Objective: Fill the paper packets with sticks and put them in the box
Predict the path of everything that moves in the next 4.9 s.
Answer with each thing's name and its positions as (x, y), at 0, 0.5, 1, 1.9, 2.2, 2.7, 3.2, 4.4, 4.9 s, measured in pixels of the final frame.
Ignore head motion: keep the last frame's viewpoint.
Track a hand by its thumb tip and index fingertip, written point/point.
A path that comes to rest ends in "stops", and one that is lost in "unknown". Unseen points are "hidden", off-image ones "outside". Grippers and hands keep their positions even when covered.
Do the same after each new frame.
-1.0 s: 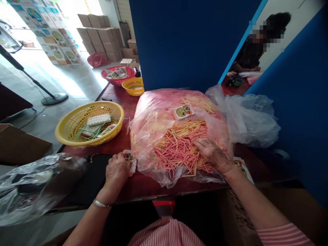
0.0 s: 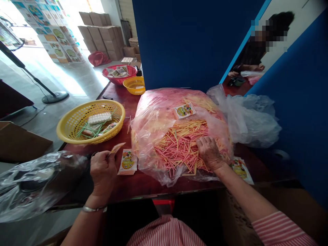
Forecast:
printed paper packet: (145, 162) (177, 165) (187, 165) (185, 165) (185, 161) (186, 164) (184, 163) (187, 165) (193, 161)
bunch of pink and yellow sticks: hidden (206, 133) (205, 137) (193, 147) (189, 151) hidden hidden hidden hidden
right hand: (201, 145)/(198, 145) (202, 135)/(200, 134) (201, 138)/(198, 137) (191, 149)/(190, 142) (192, 147)/(187, 144) (191, 155)/(183, 151) (196, 153)/(191, 148) (199, 146)/(199, 145) (196, 156)/(193, 143)

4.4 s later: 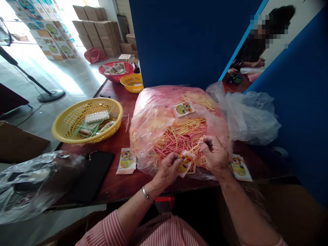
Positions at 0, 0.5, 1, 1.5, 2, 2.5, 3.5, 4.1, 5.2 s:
printed paper packet: (186, 164) (188, 161) (247, 165) (239, 167) stops
printed paper packet: (127, 161) (127, 161) (127, 161) (128, 158) (129, 161) (126, 159) (182, 164) (179, 166) (178, 165)
bunch of pink and yellow sticks: hidden hidden hidden hidden hidden (204, 137) (209, 130) (200, 140) (192, 144)
left hand: (184, 160)/(181, 162) (186, 158)/(185, 158) (157, 160)/(155, 153) (126, 163)/(123, 161) (124, 162)/(123, 158) (118, 156)/(117, 154) (180, 161)/(179, 164) stops
right hand: (198, 145)/(198, 143) (195, 154)/(192, 141) (251, 156)/(243, 152) (205, 145)/(197, 139) (206, 143)/(198, 143) (204, 138)/(200, 140) (202, 135)/(201, 134) (195, 144)/(194, 143) (191, 145)/(189, 144)

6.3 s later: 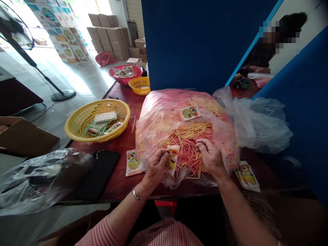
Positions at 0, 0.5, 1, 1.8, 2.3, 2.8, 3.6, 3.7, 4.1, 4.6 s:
printed paper packet: (172, 159) (171, 173) (180, 172) (183, 175) (185, 162) (259, 172) hidden hidden hidden hidden
printed paper packet: (133, 162) (133, 162) (133, 162) (133, 162) (133, 162) (133, 162) (132, 161) (136, 162) (133, 161) (123, 154)
few thin sticks: hidden (187, 147) (193, 149) (189, 161) hidden hidden hidden hidden hidden hidden
left hand: (170, 155)/(170, 156) (171, 166)/(171, 166) (179, 167)/(179, 167) (182, 169)/(182, 168) (186, 163)/(182, 160) (152, 167)/(151, 162) (132, 162)/(128, 159) (132, 161)/(129, 160) (130, 160)/(130, 158) (117, 156)/(118, 155)
right hand: (197, 145)/(193, 143) (187, 149)/(185, 151) (192, 152)/(201, 135) (194, 158)/(187, 160) (188, 163)/(187, 155) (260, 168)/(258, 166) (214, 149)/(209, 150) (214, 150)/(209, 150) (211, 146)/(207, 147) (211, 138)/(207, 137)

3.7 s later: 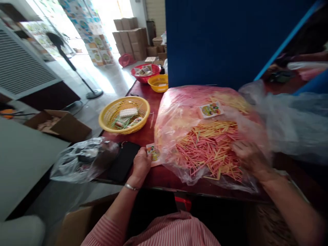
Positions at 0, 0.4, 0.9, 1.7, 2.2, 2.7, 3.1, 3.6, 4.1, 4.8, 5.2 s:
printed paper packet: (153, 154) (151, 154) (143, 146) (207, 164) (206, 162) (206, 158) (206, 159) (216, 157) (245, 164) (290, 177) (290, 177)
bunch of pink and yellow sticks: hidden hidden (236, 137) (243, 133) (217, 146) (213, 147) (219, 144) hidden hidden hidden hidden
left hand: (149, 154)/(147, 152) (148, 152)/(148, 151) (138, 147)/(139, 146) (203, 159)/(203, 161) (203, 157)/(202, 158) (205, 154)/(202, 155) (205, 155)/(201, 156) (212, 159)/(209, 156) (169, 155)/(167, 151) (152, 151)/(147, 149) (149, 151)/(147, 153)
right hand: (236, 150)/(230, 150) (233, 146)/(227, 147) (233, 137)/(228, 136) (235, 138)/(234, 136) (215, 148)/(211, 145) (221, 141)/(209, 138) (225, 142)/(213, 137) (214, 156)/(211, 151) unknown

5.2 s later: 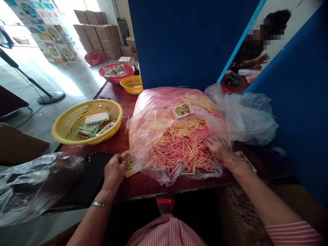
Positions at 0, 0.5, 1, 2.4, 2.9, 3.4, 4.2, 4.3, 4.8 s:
printed paper packet: (129, 162) (132, 151) (175, 163) (177, 167) (176, 164) (177, 156) (179, 158) (180, 157) (178, 160)
bunch of pink and yellow sticks: hidden (208, 140) (205, 130) (187, 137) (188, 145) (182, 144) hidden hidden hidden
left hand: (126, 160)/(124, 162) (127, 151)/(124, 150) (173, 156)/(174, 159) (178, 162)/(176, 161) (177, 159)/(175, 158) (177, 150)/(176, 150) (178, 152)/(177, 153) stops
right hand: (208, 146)/(204, 144) (206, 140)/(203, 142) (202, 132)/(199, 135) (184, 143)/(180, 142) (186, 143)/(184, 144) (183, 142)/(178, 139) (183, 141)/(175, 137) (187, 138)/(177, 134) (181, 146)/(178, 133)

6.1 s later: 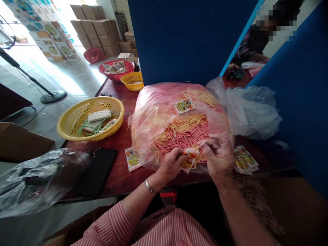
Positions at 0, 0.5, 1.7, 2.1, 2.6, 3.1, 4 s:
printed paper packet: (189, 160) (196, 157) (245, 157) stops
printed paper packet: (133, 159) (133, 159) (134, 158) (133, 157) (122, 149) (161, 154) (181, 162)
left hand: (186, 157)/(186, 157) (192, 157)/(190, 155) (133, 156)/(128, 156) (131, 156)/(128, 155) (118, 152)/(116, 154) (159, 151)/(157, 152) (180, 157)/(179, 158)
right hand: (204, 145)/(212, 139) (201, 158)/(197, 153) (196, 151)/(189, 147) (196, 147)/(192, 145) (202, 138)/(194, 136) (199, 132)/(195, 132) (190, 135)/(189, 138)

